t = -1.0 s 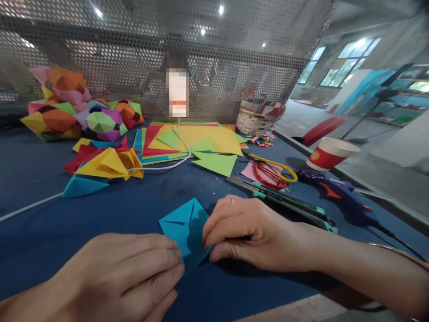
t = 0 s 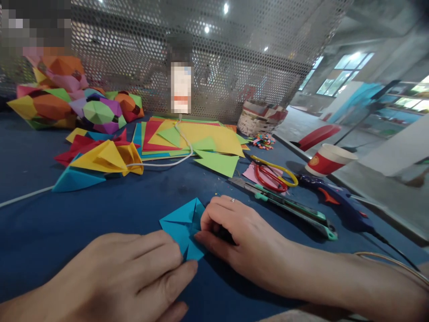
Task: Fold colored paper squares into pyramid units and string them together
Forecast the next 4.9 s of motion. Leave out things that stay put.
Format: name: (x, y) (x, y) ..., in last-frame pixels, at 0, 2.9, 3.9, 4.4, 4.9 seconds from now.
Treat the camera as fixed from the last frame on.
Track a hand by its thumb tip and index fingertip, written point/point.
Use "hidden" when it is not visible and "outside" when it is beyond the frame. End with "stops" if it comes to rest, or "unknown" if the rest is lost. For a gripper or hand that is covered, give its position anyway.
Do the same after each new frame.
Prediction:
blue folded paper unit: (185, 229) (162, 190) (173, 175) (177, 163) (183, 171)
right hand: (195, 233)/(207, 240) (154, 197)/(180, 203) (176, 187)/(189, 196) (178, 176)/(190, 184) (179, 181)/(192, 181)

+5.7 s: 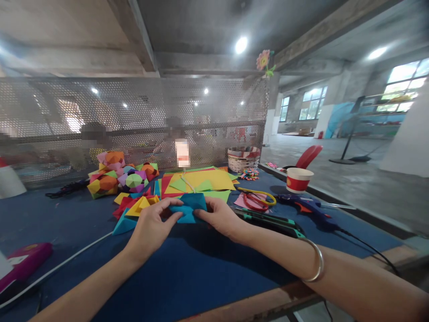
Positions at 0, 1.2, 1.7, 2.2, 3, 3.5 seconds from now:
blue folded paper unit: (190, 207) (185, 215) (182, 213) (180, 215) (189, 217) (189, 210)
left hand: (183, 208)/(180, 206) (181, 207)/(178, 207) (185, 208)/(184, 209) (189, 213)/(187, 214) (194, 222)/(191, 228) unknown
right hand: (191, 214)/(192, 214) (182, 225)/(183, 217) (191, 218)/(184, 220) (185, 220)/(186, 218) (194, 214)/(189, 216) (192, 212)/(192, 217)

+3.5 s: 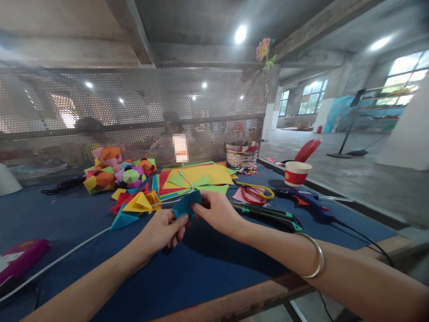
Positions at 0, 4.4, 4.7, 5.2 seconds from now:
right hand: (190, 207)/(189, 211) (185, 212)/(197, 219) (185, 216)/(197, 224) (188, 211)/(190, 217)

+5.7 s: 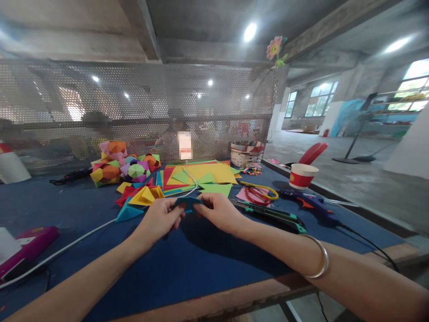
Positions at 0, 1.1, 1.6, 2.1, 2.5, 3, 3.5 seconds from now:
blue folded paper unit: (188, 204) (191, 200) (184, 210) (188, 205) (189, 202) (142, 177) (149, 211)
left hand: (189, 207)/(184, 214) (189, 208)/(184, 212) (191, 206)/(185, 212) (190, 205)/(185, 212) (184, 205)/(177, 210) (137, 184)/(129, 189) (158, 182)/(144, 197)
right hand: (192, 207)/(195, 213) (196, 206)/(196, 211) (190, 216)/(192, 222) (193, 208)/(192, 213) (196, 206)/(194, 212) (207, 187)/(209, 182) (212, 200)/(214, 193)

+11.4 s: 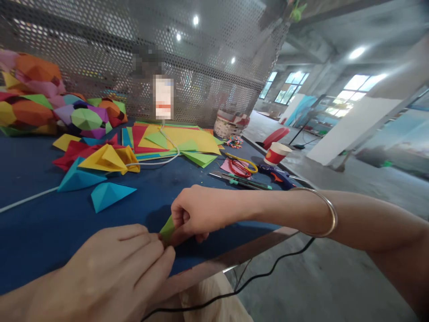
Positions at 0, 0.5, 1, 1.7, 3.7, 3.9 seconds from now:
light green folded paper: (168, 230) (185, 231) (173, 241) (162, 234) (189, 223) (184, 219)
right hand: (172, 246)/(184, 239) (163, 266)/(176, 239) (147, 265)/(176, 242) (144, 259)/(176, 238) (199, 212)/(205, 209) (182, 218)/(187, 205)

